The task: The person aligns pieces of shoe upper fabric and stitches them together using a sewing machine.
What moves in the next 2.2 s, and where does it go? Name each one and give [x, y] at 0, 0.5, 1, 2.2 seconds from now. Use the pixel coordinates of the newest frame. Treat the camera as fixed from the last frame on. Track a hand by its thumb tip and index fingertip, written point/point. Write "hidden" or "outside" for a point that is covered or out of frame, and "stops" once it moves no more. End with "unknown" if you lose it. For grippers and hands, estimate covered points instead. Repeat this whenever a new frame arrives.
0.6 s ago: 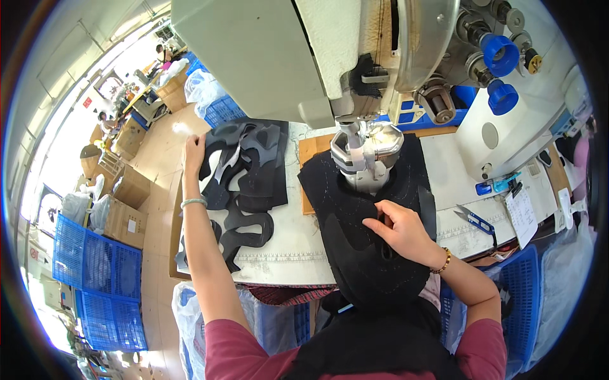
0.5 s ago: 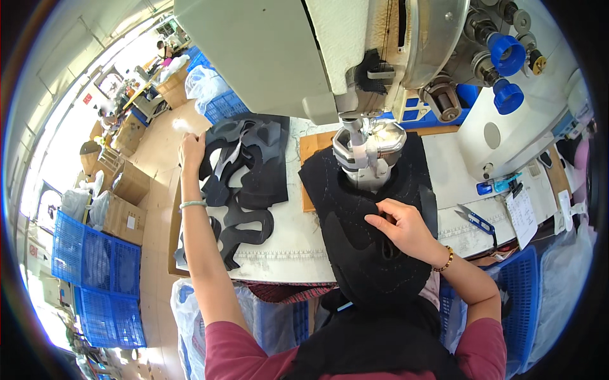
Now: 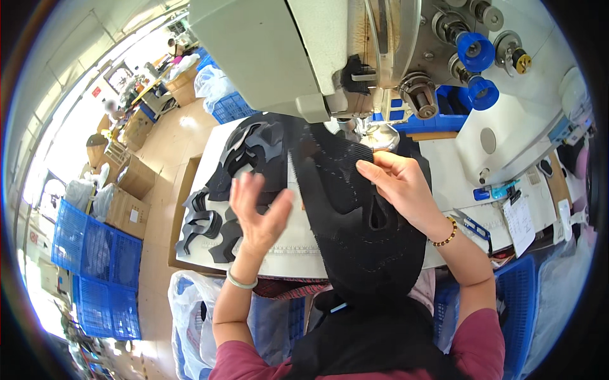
black mesh shoe upper: [360, 214] [381, 216] [387, 209] [388, 209]
left hand: [283, 193]/[287, 185] [329, 201]/[357, 176] [345, 185]/[368, 173] [338, 182]/[362, 160]
right hand: [361, 165]/[376, 186] [395, 153]/[395, 163] [405, 150]/[391, 141] [410, 172]/[395, 163]

